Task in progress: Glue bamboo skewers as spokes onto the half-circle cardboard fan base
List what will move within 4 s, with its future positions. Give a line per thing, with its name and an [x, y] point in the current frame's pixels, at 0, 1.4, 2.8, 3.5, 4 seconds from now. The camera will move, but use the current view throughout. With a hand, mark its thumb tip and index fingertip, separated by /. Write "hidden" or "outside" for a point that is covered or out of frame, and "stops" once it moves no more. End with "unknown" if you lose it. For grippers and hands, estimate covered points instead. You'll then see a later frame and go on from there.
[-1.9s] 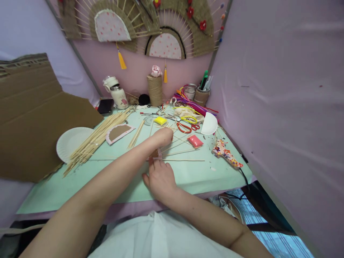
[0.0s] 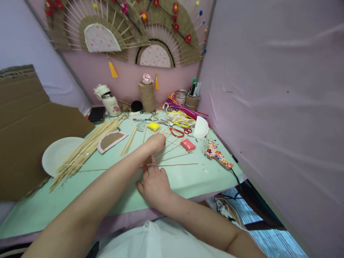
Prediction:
right hand: [137, 181]/[144, 166] [138, 180]/[144, 164] [186, 142]/[191, 136] [189, 140]/[185, 137] [183, 141]/[181, 143]

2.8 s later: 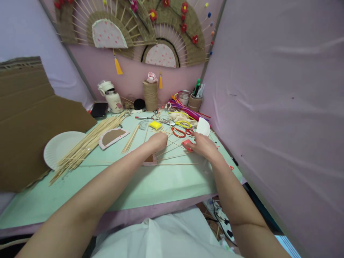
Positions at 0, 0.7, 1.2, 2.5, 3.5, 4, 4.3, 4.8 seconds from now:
right hand: [187, 143]/[192, 137] [190, 140]/[186, 137] [184, 141]/[182, 143] [186, 143]/[183, 145] stops

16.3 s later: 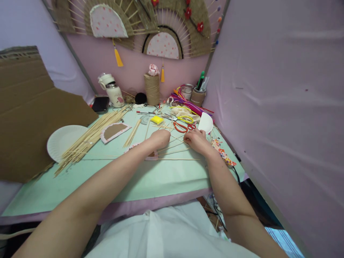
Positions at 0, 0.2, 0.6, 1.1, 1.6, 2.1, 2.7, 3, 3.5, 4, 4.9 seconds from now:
bamboo skewer: [176, 145] [175, 146] [176, 145] [172, 143] [172, 143] [167, 146] [166, 148] [165, 149] [164, 149] [164, 149] [168, 149]
left hand: [165, 142]/[166, 143] [165, 141]/[166, 143] [165, 142]/[167, 143] [164, 141]/[167, 142] [154, 138]/[156, 138] [142, 156]/[149, 156] stops
right hand: [187, 139]/[185, 142] [187, 139]/[185, 143] [190, 140]/[184, 140] [181, 135]/[176, 134] [179, 136]/[176, 138] [168, 144]/[167, 143] [161, 146]/[165, 148] [159, 148]/[166, 148] [156, 150]/[167, 148] [158, 149]/[166, 148] [172, 145]/[172, 145]

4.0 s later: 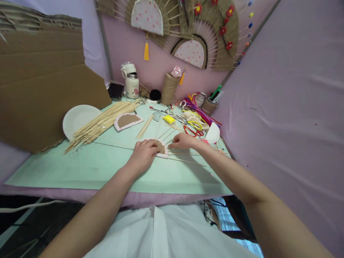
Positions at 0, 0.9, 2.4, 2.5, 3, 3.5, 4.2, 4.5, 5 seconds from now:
bamboo skewer: [175, 148] [179, 149] [179, 149] [179, 149] [179, 149] [178, 148] [184, 147] stops
left hand: [156, 151]/[161, 153] [156, 151]/[162, 152] [158, 151]/[165, 154] [158, 151]/[165, 154] [170, 144]/[172, 146] [172, 141]/[175, 142] stops
right hand: [169, 146]/[176, 147] [183, 146]/[183, 146] [182, 147]/[185, 152] [182, 147]/[184, 152] [181, 147]/[184, 151] [181, 147]/[181, 148] [203, 146]/[206, 141] [201, 142]/[205, 139] [201, 144]/[203, 140]

